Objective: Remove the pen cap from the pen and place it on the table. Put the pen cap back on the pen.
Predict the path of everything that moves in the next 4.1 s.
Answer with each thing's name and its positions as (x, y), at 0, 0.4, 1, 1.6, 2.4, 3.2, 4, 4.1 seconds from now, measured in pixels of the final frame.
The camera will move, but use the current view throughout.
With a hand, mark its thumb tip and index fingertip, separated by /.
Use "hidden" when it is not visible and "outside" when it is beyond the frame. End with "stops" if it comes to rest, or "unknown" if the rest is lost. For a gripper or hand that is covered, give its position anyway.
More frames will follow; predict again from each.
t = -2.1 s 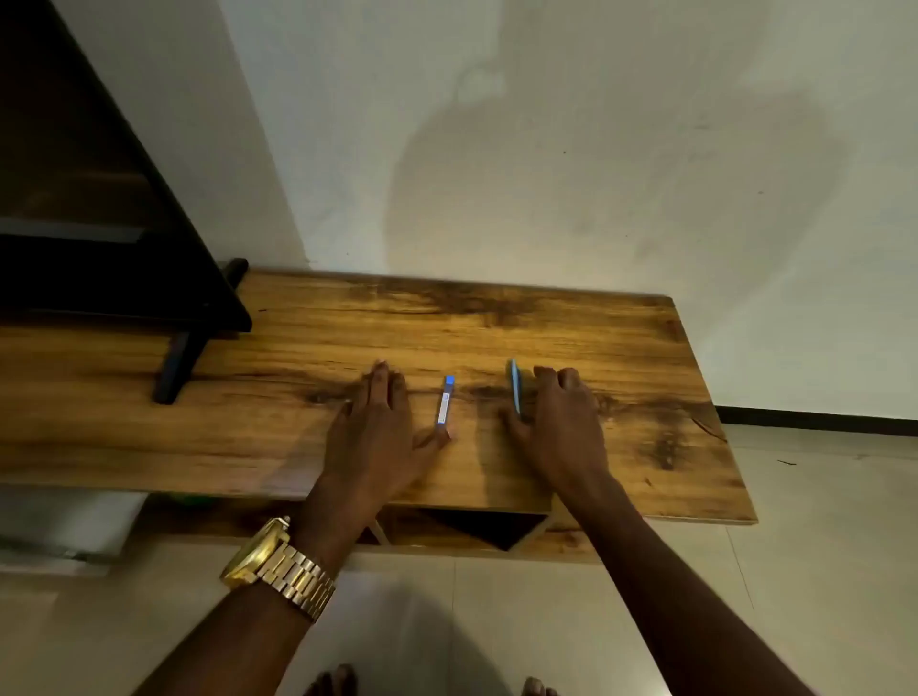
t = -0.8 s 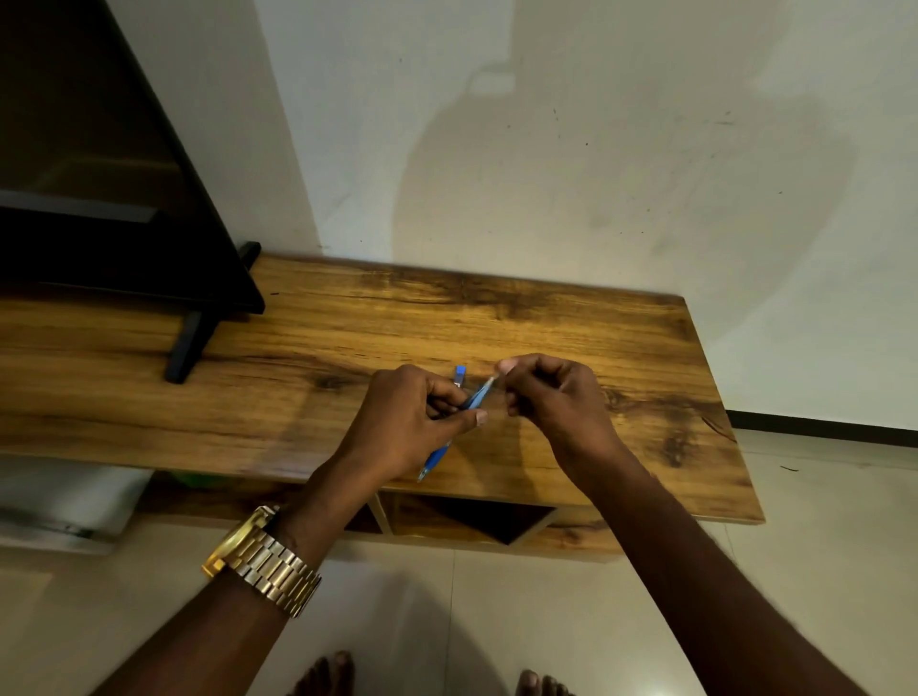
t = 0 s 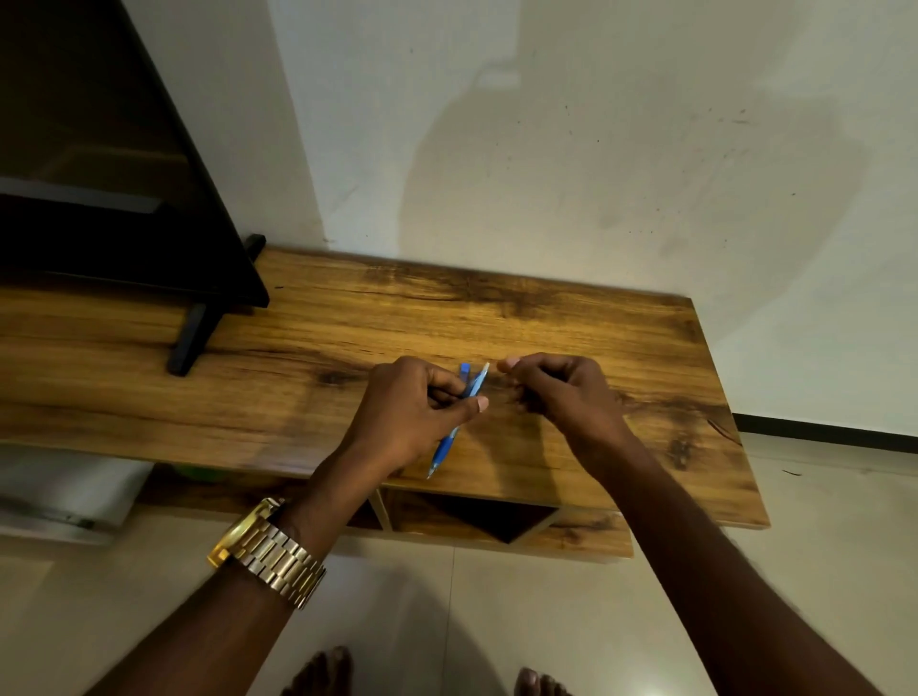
blue mechanical pencil: (458, 420) (468, 431) (486, 434) (512, 434) stops
clear pencil lead tube: (466, 383) (466, 383) (466, 383) (468, 389) (469, 396) (506, 386) (484, 357) (497, 356)
small blue tube cap: (465, 369) (465, 369) (465, 369) (465, 369) (478, 381) (511, 375) (602, 391) (602, 392)
tiny white pencil eraser: (486, 366) (500, 377) (540, 382) (575, 387) stops
left hand: (482, 403)/(475, 389) (493, 411)/(487, 396) (507, 410)/(493, 402) (524, 411)/(504, 405) (465, 397)/(450, 391) (494, 388)/(491, 379) (475, 361)/(471, 353) (482, 361)/(480, 352)
right hand: (511, 365)/(504, 375) (509, 379)/(503, 384) (578, 382)/(582, 384) (609, 341)/(602, 361) (583, 336)/(575, 354) (517, 364)/(508, 371) (621, 361)/(623, 354) (655, 322)/(624, 331)

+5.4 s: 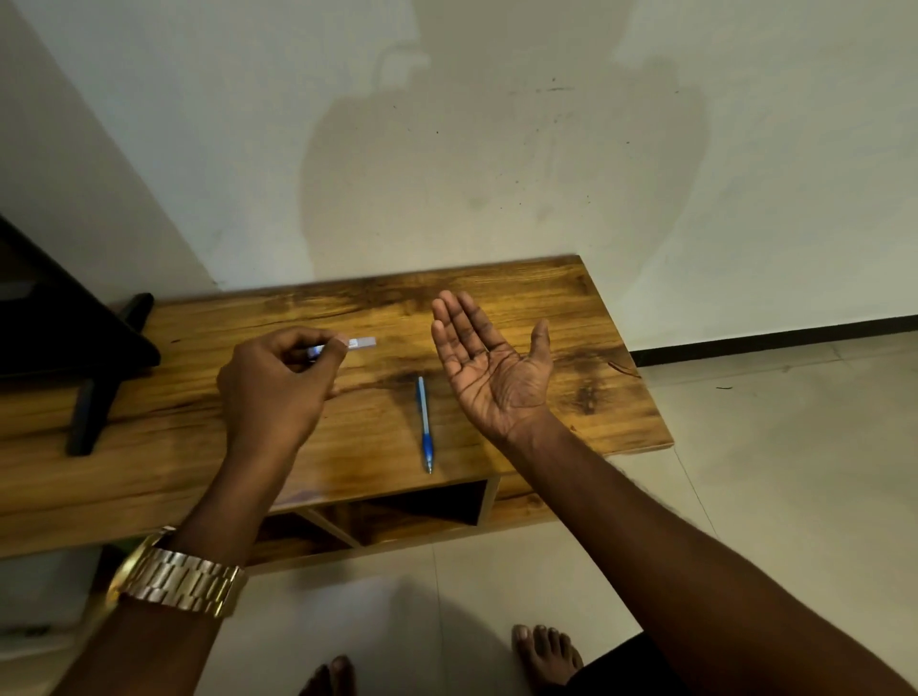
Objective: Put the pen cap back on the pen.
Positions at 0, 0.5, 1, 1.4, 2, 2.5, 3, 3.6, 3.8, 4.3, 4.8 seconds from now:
blue mechanical pencil: (425, 423) (425, 423) (424, 411) (408, 402) (407, 392) (416, 392) (405, 381) (391, 367) (410, 339) (412, 359) (414, 362)
clear pencil lead tube: (339, 346) (335, 398) (306, 415) (306, 415) (306, 415) (306, 415) (306, 415) (306, 415) (306, 415) hidden hidden
left hand: (345, 338)/(341, 338) (349, 389)/(337, 388) (433, 406)/(413, 402) (415, 399)/(403, 391) (414, 381)/(410, 372) (460, 403)/(445, 378) (444, 378)/(438, 377) (436, 364)/(426, 357) (410, 347)/(427, 356) (415, 354)/(426, 345) (417, 358)/(421, 345)
right hand: (538, 311)/(448, 305) (554, 301)/(471, 299) (544, 306)/(478, 315) (492, 334)/(475, 346) (485, 349)/(474, 336) (477, 342)/(460, 335) (484, 322)/(474, 322) (452, 347)/(449, 347) (472, 314)/(466, 312) (478, 305)/(476, 308) (473, 311)/(468, 314)

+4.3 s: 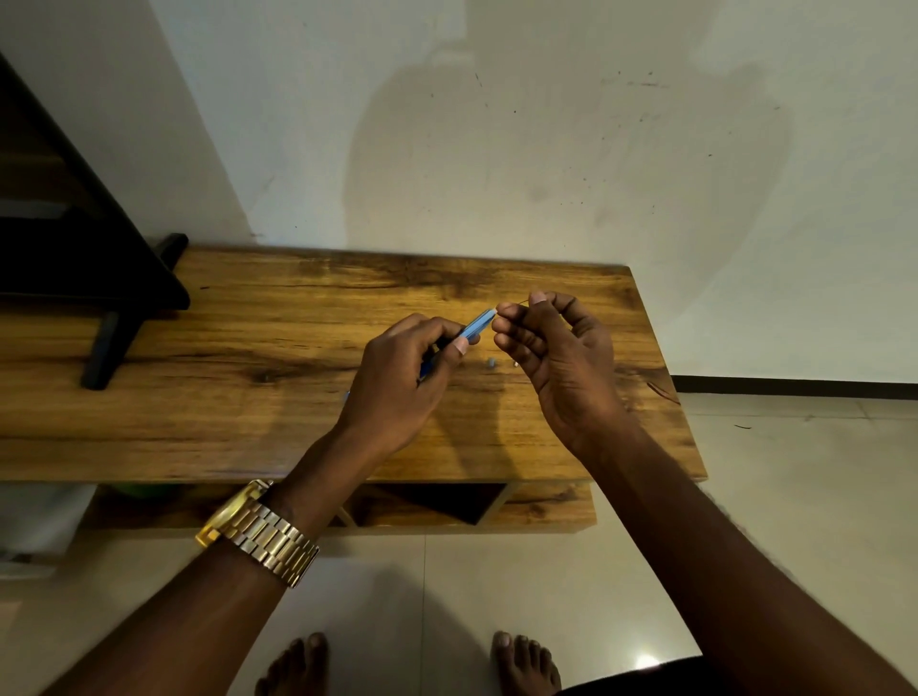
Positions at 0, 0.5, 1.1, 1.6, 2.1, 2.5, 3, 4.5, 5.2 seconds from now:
blue mechanical pencil: (453, 346) (454, 348) (464, 345) (437, 346) (435, 332) (444, 350) (444, 351) (447, 353) (425, 342)
tiny white pencil eraser: (516, 363) (516, 363) (516, 363) (502, 347) (489, 331) (477, 318) (479, 320) (486, 320) (439, 301)
left hand: (459, 340)/(470, 333) (459, 345)/(464, 332) (463, 348)/(468, 335) (442, 336)/(442, 320) (433, 336)/(440, 319) (441, 349)/(453, 329) (441, 350)/(452, 326) (448, 355)/(458, 330) (430, 343)/(428, 329)
right hand: (534, 300)/(530, 303) (527, 305)/(519, 308) (522, 321)/(515, 311) (520, 354)/(519, 345) (502, 314)/(497, 315) (490, 316)/(481, 316) (490, 320)/(483, 320) (502, 328)/(488, 326) (527, 344)/(519, 328)

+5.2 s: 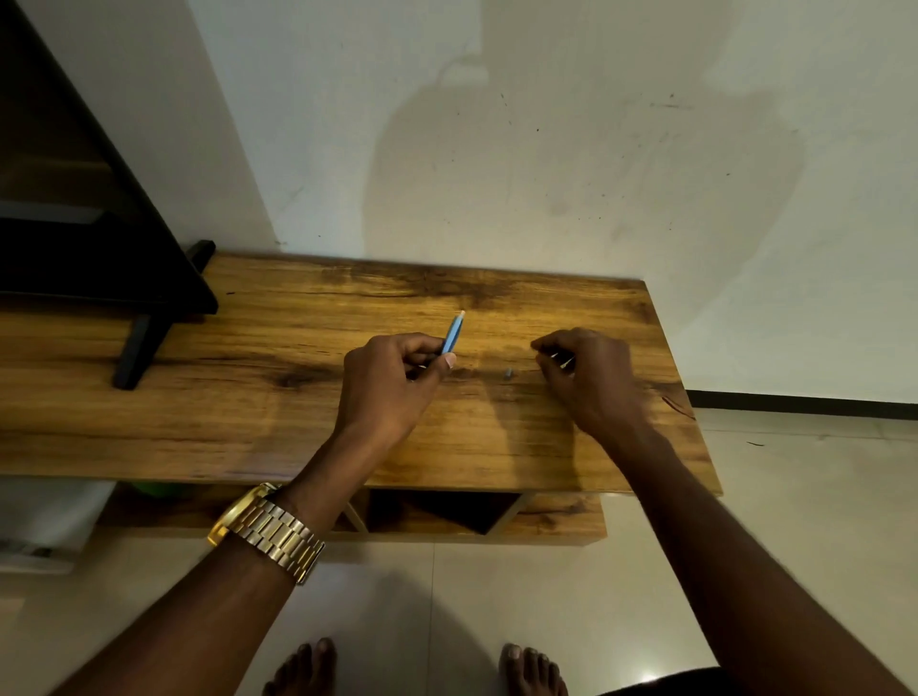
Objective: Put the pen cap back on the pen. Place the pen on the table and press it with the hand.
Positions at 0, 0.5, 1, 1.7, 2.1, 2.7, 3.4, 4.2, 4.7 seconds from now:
blue mechanical pencil: (446, 352) (447, 352) (458, 364) (454, 364) (456, 379) (463, 393) (472, 400) stops
clear pencil lead tube: hidden hidden hidden hidden hidden hidden hidden (395, 377) (434, 351)
small translucent pencil cap: (508, 373) (508, 356) (508, 337) (502, 338) (499, 366) (466, 340) (475, 353) stops
tiny white pencil eraser: (462, 313) (468, 316) (490, 331) (494, 337) hidden hidden hidden hidden hidden
left hand: (451, 353)/(449, 339) (454, 357)/(451, 342) (461, 366)/(462, 343) (459, 366)/(463, 339) (462, 377)/(472, 348) (479, 380)/(462, 376) (420, 366)/(407, 354) (385, 389)/(384, 381) (423, 367)/(423, 356)
right hand: (545, 356)/(537, 341) (515, 375)/(505, 359) (517, 341)/(515, 327) (511, 344)/(504, 335) (507, 368)/(497, 361) (586, 329)/(579, 332) (559, 378)/(559, 366) (475, 349)/(474, 345) (470, 346)/(459, 328)

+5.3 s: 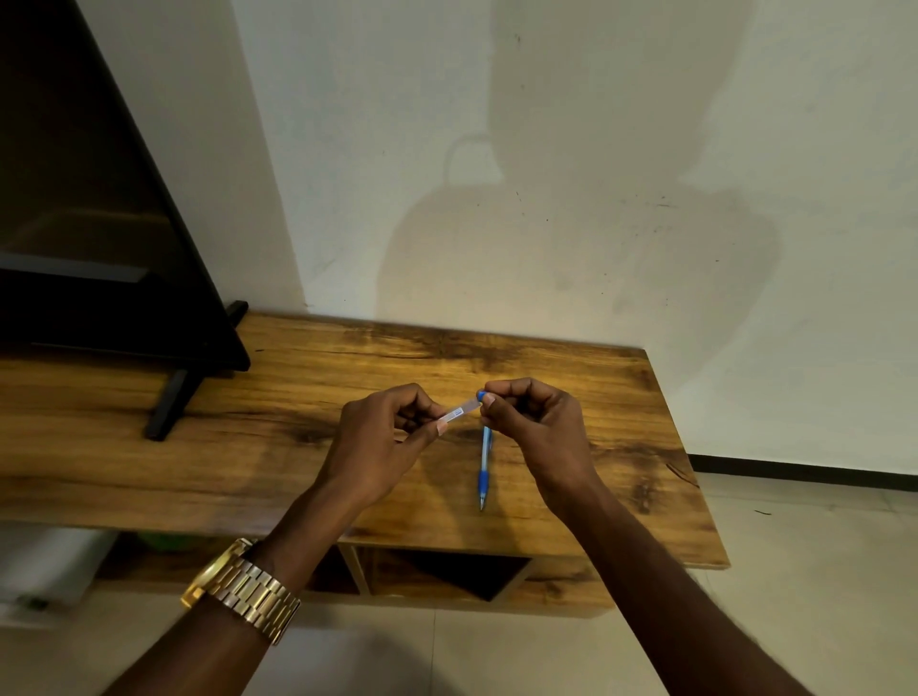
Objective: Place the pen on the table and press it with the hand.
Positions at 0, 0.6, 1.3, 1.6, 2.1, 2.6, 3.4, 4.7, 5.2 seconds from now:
blue mechanical pencil: (485, 464) (485, 464) (485, 464) (485, 462) (502, 423) (565, 376) (561, 404) (552, 395) (553, 391)
clear pencil lead tube: (453, 415) (457, 418) (428, 411) (420, 422) (415, 443) stops
small blue tube cap: (482, 396) (482, 410) (448, 398) (434, 409) (427, 426) stops
small translucent pencil cap: (488, 416) (488, 416) (488, 416) (487, 417) (510, 370) (590, 324) (605, 360) (591, 334) (593, 334)
left hand: (444, 427)/(444, 418) (444, 430)/(445, 421) (421, 420)/(416, 413) (416, 435)/(406, 431) (409, 443)/(403, 440) (445, 490)/(390, 405) (435, 504)/(387, 403) (435, 506)/(390, 407) (436, 509)/(391, 410)
right hand: (490, 404)/(489, 392) (490, 416)/(488, 408) (517, 400)/(516, 398) (480, 436)/(497, 428) (501, 396)/(489, 408) (578, 352)/(555, 349) (594, 345)/(582, 396) (578, 318)/(568, 385) (579, 319)/(572, 382)

